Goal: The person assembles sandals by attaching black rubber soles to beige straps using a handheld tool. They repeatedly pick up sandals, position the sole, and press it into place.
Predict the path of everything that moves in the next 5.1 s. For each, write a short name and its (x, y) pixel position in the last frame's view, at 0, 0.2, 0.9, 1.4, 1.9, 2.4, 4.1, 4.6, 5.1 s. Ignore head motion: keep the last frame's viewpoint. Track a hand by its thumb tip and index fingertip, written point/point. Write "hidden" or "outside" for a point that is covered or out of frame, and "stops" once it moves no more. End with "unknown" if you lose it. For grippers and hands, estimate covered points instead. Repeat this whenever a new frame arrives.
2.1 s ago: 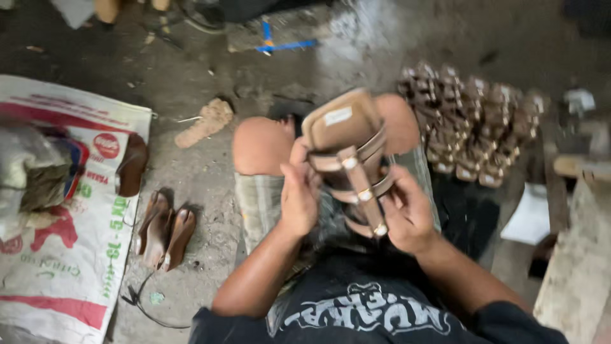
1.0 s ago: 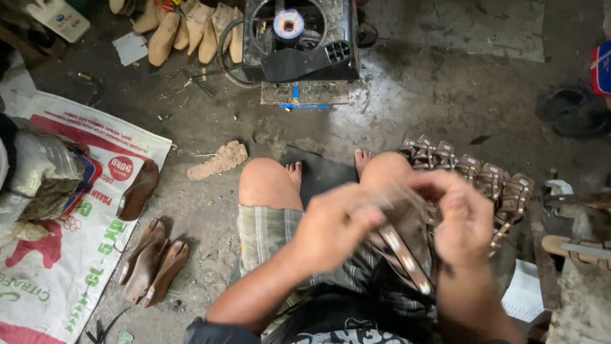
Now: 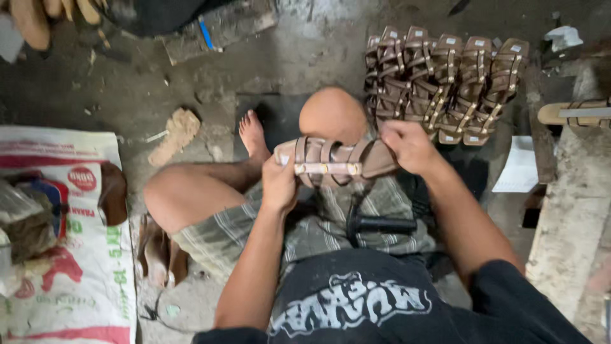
brown strappy sandal with black sole: (334, 161) (336, 150) (317, 60) (308, 60) (449, 121) (442, 133) hidden hidden hidden
left hand: (296, 148)/(304, 145) (266, 142)/(264, 122) (243, 126)/(234, 107) (255, 125)/(245, 106) (254, 141)/(246, 117) (243, 147)/(232, 125) (191, 43)/outside (162, 10)/outside (179, 8)/outside
right hand: (383, 132)/(382, 141) (396, 147)/(391, 146) (353, 106)/(353, 110) (307, 45)/(307, 57) (459, 113)/(463, 116) (441, 125)/(446, 121) unknown

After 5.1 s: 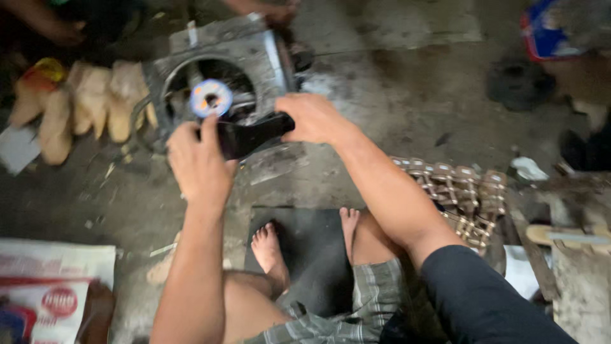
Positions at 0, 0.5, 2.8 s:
black rubber sole: (256, 137) (345, 68) (205, 126)
black rubber sole: (250, 134) (247, 148) (247, 148)
left hand: (233, 158)/(212, 112) (251, 155)/(209, 110) (206, 153)/(188, 149)
right hand: (286, 137)/(289, 116) (339, 82)/(348, 63) (293, 187)/(281, 171)

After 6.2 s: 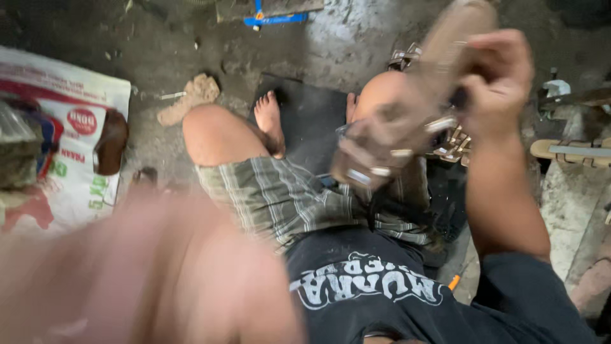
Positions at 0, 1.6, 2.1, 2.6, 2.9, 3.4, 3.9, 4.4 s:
beige strappy sandal upper: (412, 100) hidden hidden outside (337, 106) (340, 186) (334, 181) (336, 203)
black rubber sole: hidden (396, 128) (396, 128) (396, 128) (390, 150) (509, 148) (381, 208) (371, 205)

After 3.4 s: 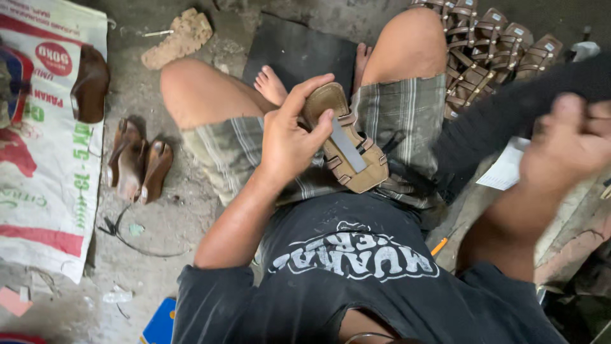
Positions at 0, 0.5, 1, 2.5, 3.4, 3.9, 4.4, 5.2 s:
beige strappy sandal upper: (346, 141) (342, 136) (341, 159) (340, 140) (391, 111) (396, 98) (386, 135) (374, 146)
black rubber sole: (520, 110) (383, 167) (375, 163) (356, 176) (412, 129) (414, 113) (388, 157) (381, 171)
left hand: (331, 113)/(326, 76) (321, 137)/(340, 97) (323, 145)/(345, 105) (360, 165)/(330, 97) (383, 180)/(370, 144) (387, 153)/(382, 140) (363, 146)/(373, 126) (360, 169)/(362, 147)
right hand: (565, 104)/(585, 104) (398, 156)/(395, 128) (384, 155)/(385, 125) (371, 176)/(368, 139) (434, 102)/(442, 94) (440, 84)/(445, 79) (409, 151)/(411, 142) (389, 171)/(398, 153)

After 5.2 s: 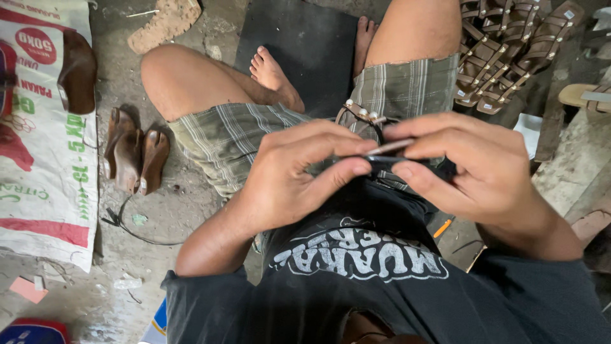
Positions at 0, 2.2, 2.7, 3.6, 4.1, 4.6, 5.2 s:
beige strappy sandal upper: (380, 141) (327, 74) (331, 109) (358, 115) (361, 110) (429, 172) (397, 163)
black rubber sole: (387, 164) (320, 44) (340, 95) (369, 105) (370, 96) (446, 117) (418, 111)
left hand: (364, 169)/(367, 144) (264, 45)/(264, 17) (368, 115)/(360, 83) (365, 117)/(360, 108) (367, 115)/(364, 86) (414, 170)/(415, 130) (374, 174)/(353, 126)

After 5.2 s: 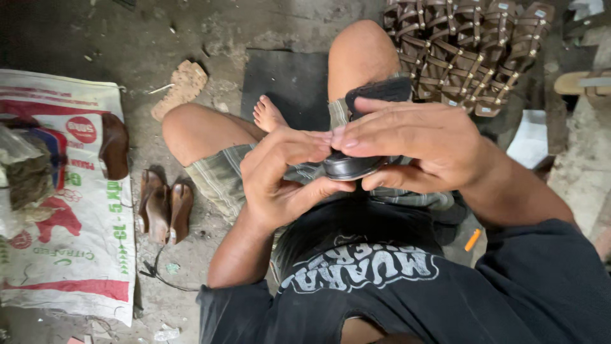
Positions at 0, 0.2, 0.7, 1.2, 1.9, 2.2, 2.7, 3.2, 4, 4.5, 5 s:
beige strappy sandal upper: (361, 174) (332, 140) (340, 111) (325, 128) (352, 145) (355, 148) (355, 146) (311, 137) (309, 113) (295, 127) (304, 127)
black rubber sole: (368, 129) (330, 124) (325, 99) (330, 106) (344, 125) (347, 128) (343, 131) (305, 119) (305, 94) (295, 136) (304, 135)
left hand: (346, 187)/(318, 150) (318, 156)/(288, 119) (287, 130)/(269, 104) (316, 131)/(287, 119) (317, 158)/(306, 142) (301, 165)/(307, 148) (314, 173)/(307, 141) (279, 157)/(266, 131) (288, 124)/(280, 106) (255, 118)/(264, 100) (271, 110)/(275, 90)
right hand: (370, 185)/(357, 142) (353, 133)/(361, 100) (382, 139)/(390, 121) (320, 121)/(319, 106) (327, 154)/(337, 129) (325, 166)/(336, 135) (330, 166)/(341, 128) (354, 114)/(347, 92) (343, 106)/(350, 68) (332, 144)/(330, 132) (337, 138)/(348, 134)

